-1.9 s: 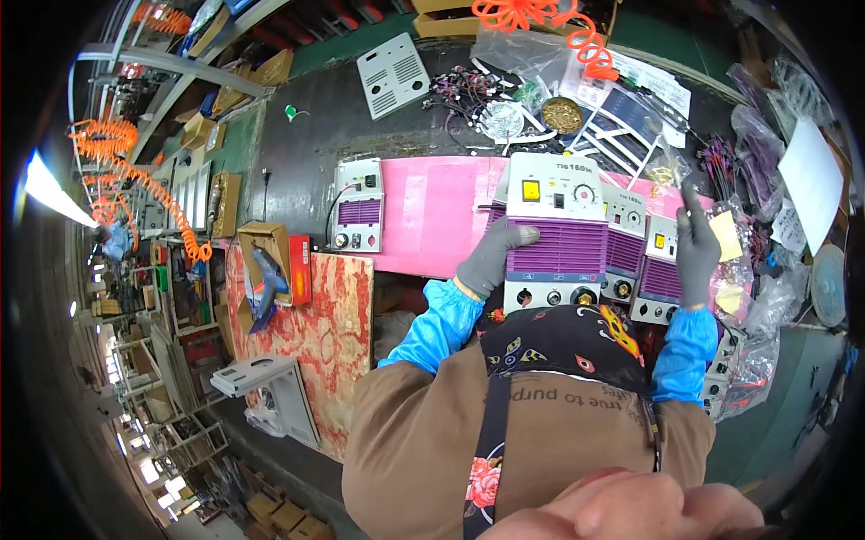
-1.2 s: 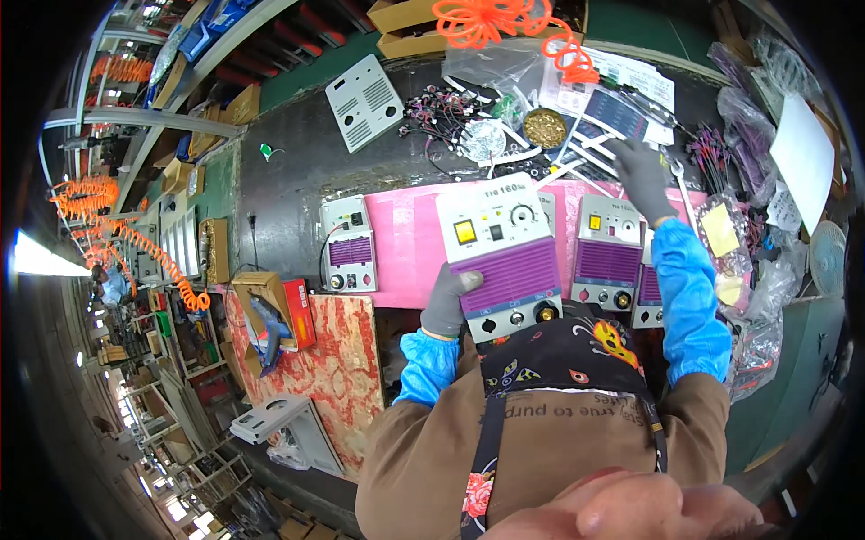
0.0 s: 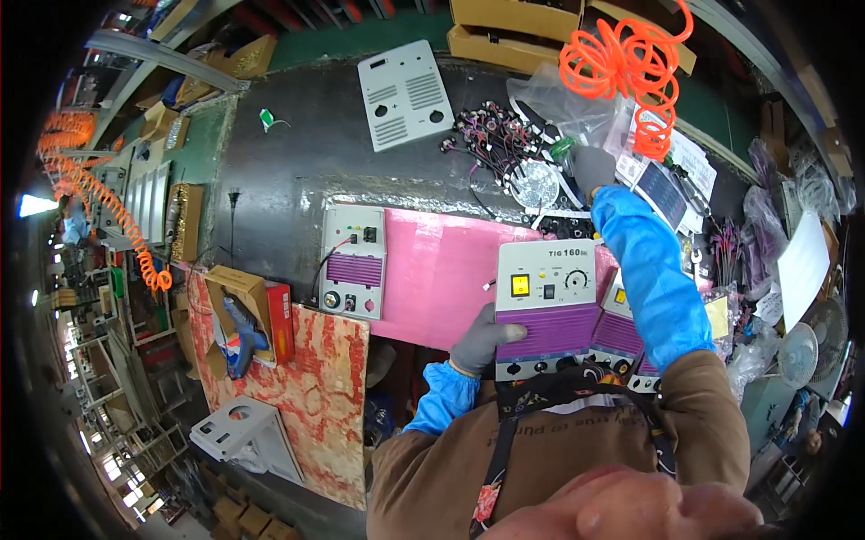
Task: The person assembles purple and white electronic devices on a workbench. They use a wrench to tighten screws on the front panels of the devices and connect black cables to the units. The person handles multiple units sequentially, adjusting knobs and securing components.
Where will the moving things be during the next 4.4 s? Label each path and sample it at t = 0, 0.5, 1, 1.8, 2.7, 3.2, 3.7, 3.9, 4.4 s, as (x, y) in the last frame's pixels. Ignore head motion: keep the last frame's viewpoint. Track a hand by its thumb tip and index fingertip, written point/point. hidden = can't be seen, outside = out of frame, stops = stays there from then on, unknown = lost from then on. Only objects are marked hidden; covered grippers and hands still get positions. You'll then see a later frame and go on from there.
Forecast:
purple and white welder front panel: (546, 310) (539, 327) (558, 334) (613, 400) (617, 382) (611, 379) stops
silver wrench: (697, 266) (697, 266) (697, 266) (697, 266) (697, 266) (684, 267) (699, 273) (684, 310) (624, 328)
left hand: (522, 333)/(538, 299) (514, 344)/(527, 306) (533, 345)/(547, 309) (595, 401)/(598, 355) (576, 368)/(584, 331) (568, 366)/(576, 330) (573, 366)/(582, 334) (571, 361)/(579, 331) (579, 364)/(589, 335)
right hand: (578, 160)/(577, 159) (580, 165)/(579, 158) (627, 267)/(622, 252) (639, 341)/(646, 330) (669, 312)/(684, 296) (689, 287)/(690, 287) (695, 292)/(702, 285) (683, 326)/(691, 313) (641, 363)/(645, 340)

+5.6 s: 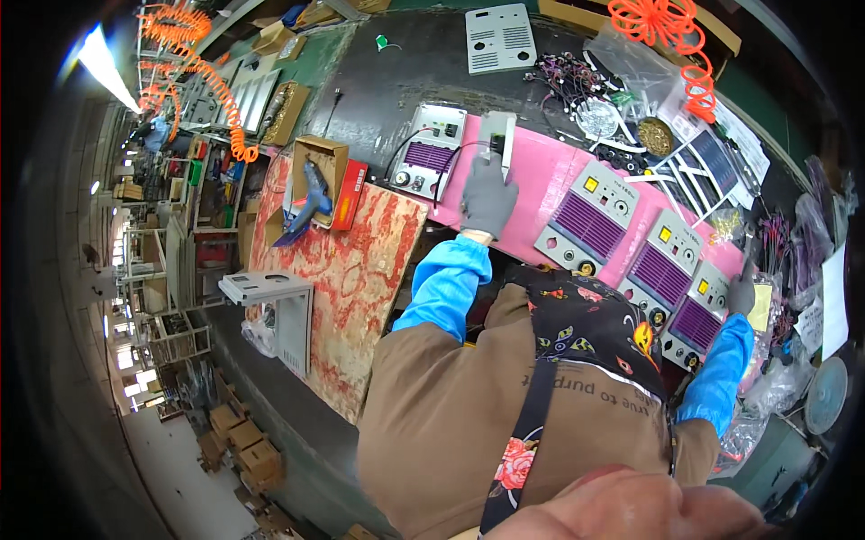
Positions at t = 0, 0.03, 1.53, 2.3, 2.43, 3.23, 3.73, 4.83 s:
purple and white welder front panel: (492, 151) (492, 155) (498, 171) stops
purple and white welder front panel: (588, 219) (588, 219) (622, 199) (641, 197) (646, 193) (667, 244) (665, 250) (661, 221)
left hand: (510, 181)/(498, 157) (507, 182)/(494, 158) (562, 191)/(571, 189) (588, 196)/(595, 193) (603, 198)/(608, 192) (637, 242)/(639, 226) (641, 254)/(645, 233) (614, 215)/(618, 203)
right hand: (739, 275)/(750, 259) (739, 275)/(750, 258) (736, 264)/(741, 255) (708, 249)/(707, 246) (713, 235)/(712, 231) (675, 222)/(682, 208) (671, 222)/(675, 213) (734, 285)/(736, 285)

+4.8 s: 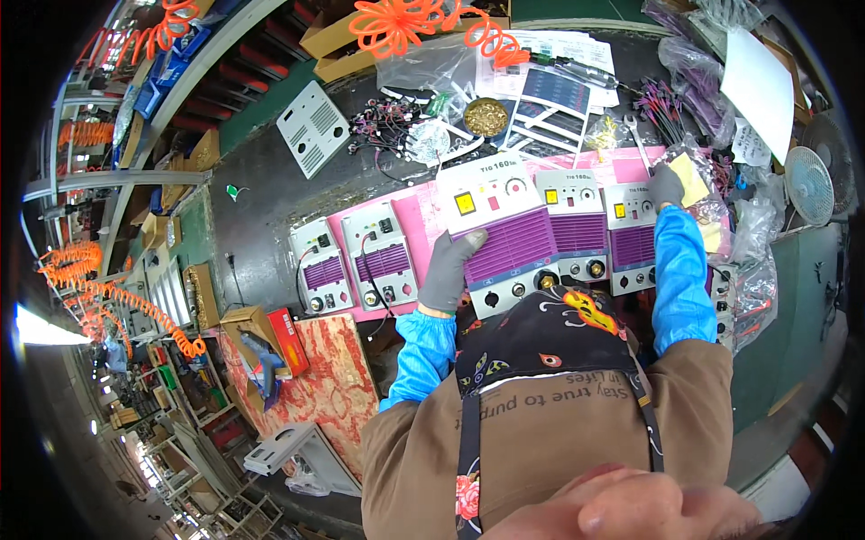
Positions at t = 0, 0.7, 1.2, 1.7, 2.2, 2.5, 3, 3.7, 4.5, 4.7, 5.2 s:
purple and white welder front panel: (500, 235) (506, 239) (506, 235) (506, 241) (467, 233) (467, 228) (461, 228) (423, 255) (432, 268) (427, 264) (438, 263)
silver wrench: (642, 150) (574, 179) (532, 177) (575, 159) (627, 130) (641, 152) stops
small clear bag of green parts: (441, 104) (441, 104) (441, 104) (441, 104) (441, 104) (441, 104) (444, 96) (493, 193) (502, 205) (497, 198) (489, 199)
left hand: (480, 234)/(483, 214) (486, 234)/(494, 218) (488, 239)/(495, 220) (489, 237)/(495, 216) (449, 238)/(456, 222) (450, 238)/(459, 221) (443, 240)/(450, 226) (399, 273)/(405, 250) (410, 280)/(414, 253) (406, 275)/(414, 256) (415, 271)/(420, 247)
right hand: (654, 178)/(657, 175) (594, 215)/(587, 185) (559, 231)/(543, 204) (587, 199)/(585, 167) (621, 147)/(621, 122) (471, 113)/(463, 110) (455, 109)/(450, 106) (490, 207)/(489, 203) (507, 207)/(497, 194) (499, 206)/(491, 191) (496, 210)/(501, 207)

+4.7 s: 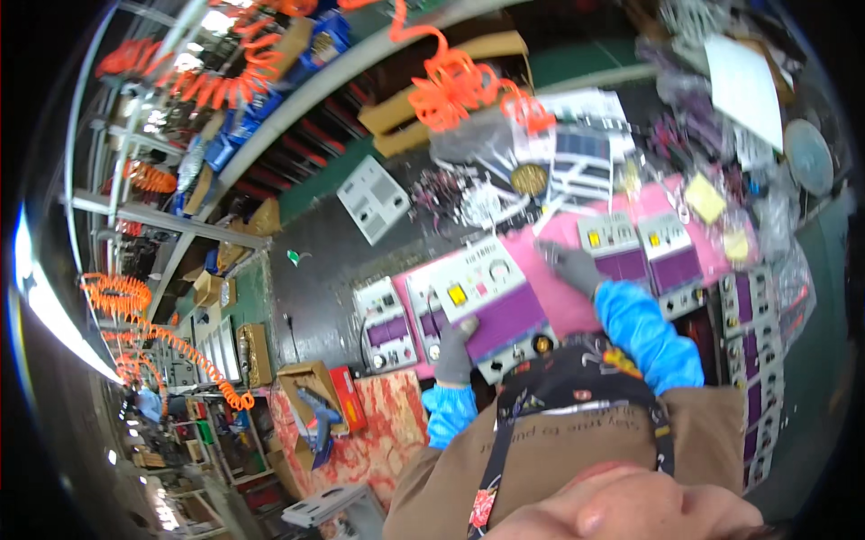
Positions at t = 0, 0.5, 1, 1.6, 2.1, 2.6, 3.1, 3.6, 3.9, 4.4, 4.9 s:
purple and white welder front panel: (489, 310) (499, 306) (496, 305) (493, 308) (495, 292) (495, 291) (495, 293) (512, 292) (527, 293) (536, 292) (541, 292)
small clear bag of green parts: (545, 248) (537, 252) (545, 220) (535, 257) (521, 258) (522, 250) (522, 247) hidden hidden hidden hidden
left hand: (471, 320)/(477, 306) (480, 314)/(482, 295) (477, 318)/(481, 299) (472, 318)/(472, 301) (473, 304)/(478, 290) (470, 299)/(476, 284) (468, 299)/(480, 291) (492, 291)/(502, 279) (510, 296)/(514, 278) (527, 298)/(527, 279) (534, 299)/(535, 281)
right hand: (547, 256)/(539, 244) (545, 262)/(549, 259) (554, 222)/(546, 233) (538, 264)/(545, 267) (528, 258)/(530, 260) (524, 259)/(529, 258) (527, 256)/(531, 257) (549, 257)/(547, 248) (579, 245)/(572, 235) (560, 254)/(552, 242) (558, 250)/(549, 238)

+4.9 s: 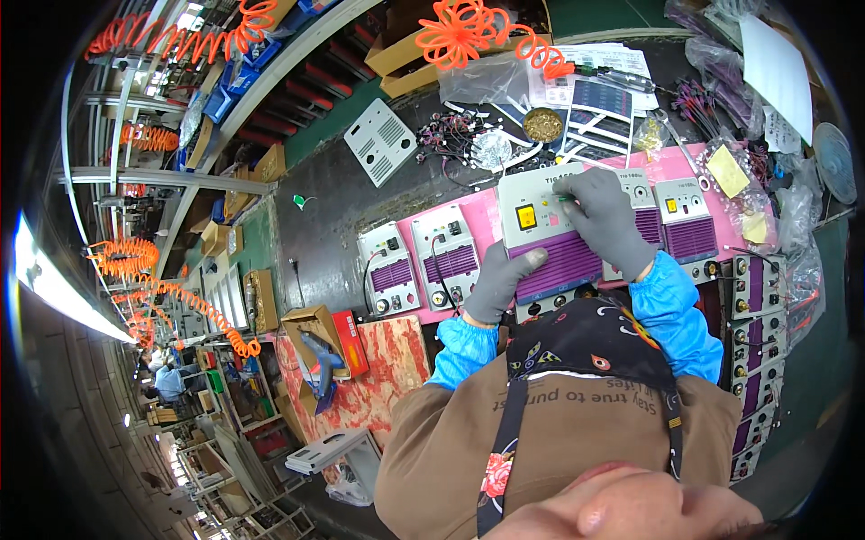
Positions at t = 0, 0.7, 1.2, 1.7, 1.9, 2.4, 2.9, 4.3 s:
purple and white welder front panel: (550, 246) (528, 253) (507, 252) (532, 241) (538, 243) (538, 246) (538, 252) (510, 220)
silver wrench: (683, 148) (683, 148) (673, 141) (690, 125) (628, 177) (556, 188) (552, 214) (694, 153)
left hand: (542, 253)/(545, 233) (517, 255)/(521, 233) (486, 259)/(491, 235) (511, 248)/(513, 228) (515, 244)/(523, 228) (516, 246)/(520, 227) (523, 248)/(529, 229) (550, 212)/(527, 204)
right hand: (571, 203)/(562, 189) (534, 221)/(528, 192) (686, 156)/(687, 156) (688, 149)/(685, 135) (641, 202)/(633, 170) (600, 235)/(584, 207) (597, 251)/(580, 224) (695, 178)/(697, 156)

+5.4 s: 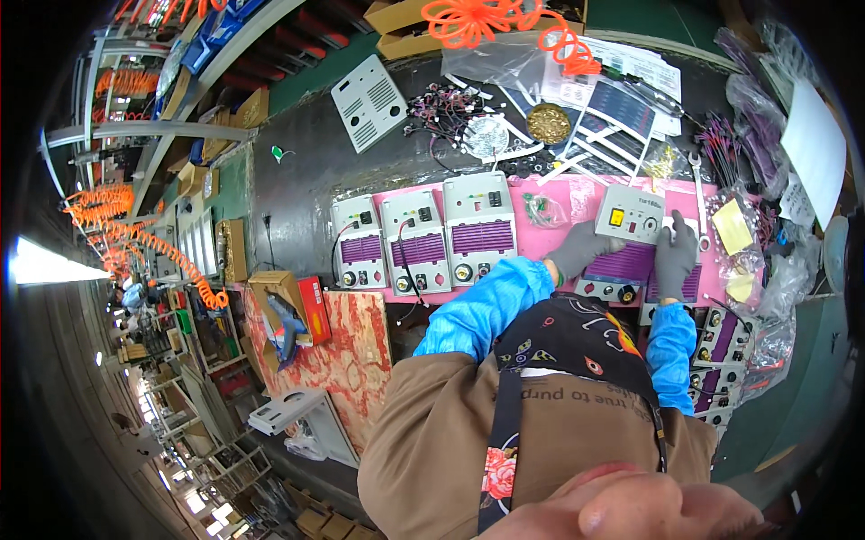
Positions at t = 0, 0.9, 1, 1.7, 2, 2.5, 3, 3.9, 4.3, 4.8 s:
purple and white welder front panel: (623, 244) (472, 252) (473, 252) (485, 249) (488, 255) (482, 265) (399, 290) (524, 292) (531, 301) (541, 314)
black cable with switch: hidden hidden hidden hidden hidden hidden hidden (627, 271) (618, 293) (598, 234)
left hand: (619, 243)/(621, 227) (447, 252)/(465, 239) (449, 251)/(467, 239) (456, 250)/(464, 230) (451, 265)/(464, 235) (446, 262)/(454, 243) (368, 303)/(371, 282) (523, 272)/(533, 236) unknown
right hand: (667, 229)/(675, 211) (639, 183)/(642, 167) (641, 188)/(645, 172) (631, 211)/(632, 193) (646, 210)/(649, 196) (707, 164)/(709, 168) (777, 163)/(780, 156) (664, 280)/(680, 264) (623, 301)/(644, 286) (581, 243)/(579, 241)

